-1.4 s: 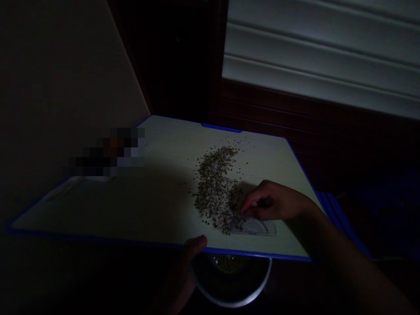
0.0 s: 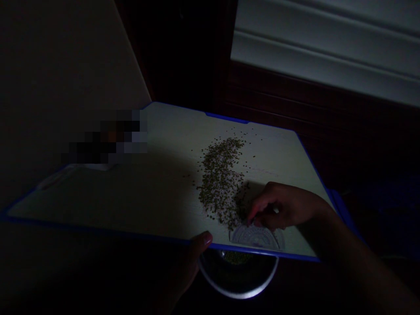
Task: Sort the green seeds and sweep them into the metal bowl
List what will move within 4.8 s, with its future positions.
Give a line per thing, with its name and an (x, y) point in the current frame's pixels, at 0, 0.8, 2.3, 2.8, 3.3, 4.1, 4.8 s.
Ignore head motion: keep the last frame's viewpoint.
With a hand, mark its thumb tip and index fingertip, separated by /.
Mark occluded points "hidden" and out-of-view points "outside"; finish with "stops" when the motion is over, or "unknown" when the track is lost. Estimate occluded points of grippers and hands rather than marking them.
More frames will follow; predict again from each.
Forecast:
clear plastic protractor: (255, 237) (255, 229) (256, 234) (260, 237) (256, 235) (262, 228) (252, 226)
right hand: (259, 226)/(249, 227) (257, 220)/(247, 221) (258, 226)/(247, 227) (260, 228)/(249, 230) (257, 227)/(246, 228) (259, 220)/(251, 221) (253, 220)/(244, 219)

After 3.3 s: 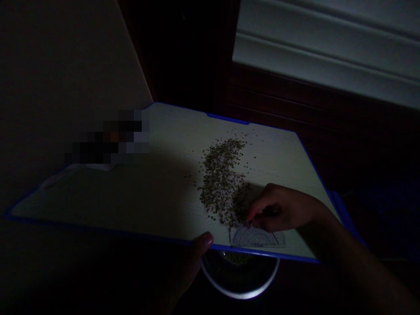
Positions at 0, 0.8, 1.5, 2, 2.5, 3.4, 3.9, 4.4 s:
clear plastic protractor: (257, 236) (262, 230) (253, 228) (254, 230) (252, 231) (249, 234) (258, 232) (255, 222)
left hand: (210, 232)/(219, 239) (210, 234)/(218, 239) (209, 233)/(218, 231) (210, 233)/(219, 228) (211, 233)/(221, 233) (208, 233)/(218, 231) (208, 233)/(214, 227) (209, 233)/(219, 230)
right hand: (258, 228)/(247, 229) (260, 221)/(251, 223) (254, 221)/(245, 220) (253, 223)/(244, 222) (251, 224)/(242, 223) (250, 228)/(238, 225) (257, 224)/(246, 225) (252, 215)/(243, 213)

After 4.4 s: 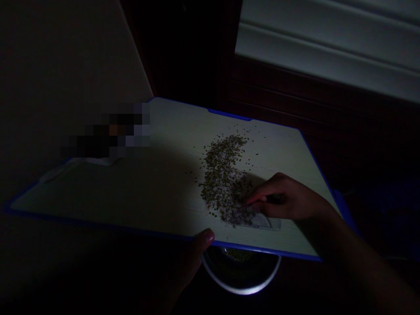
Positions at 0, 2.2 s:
clear plastic protractor: (257, 219) (267, 219)
right hand: (254, 212)/(244, 209) (263, 212)/(255, 213)

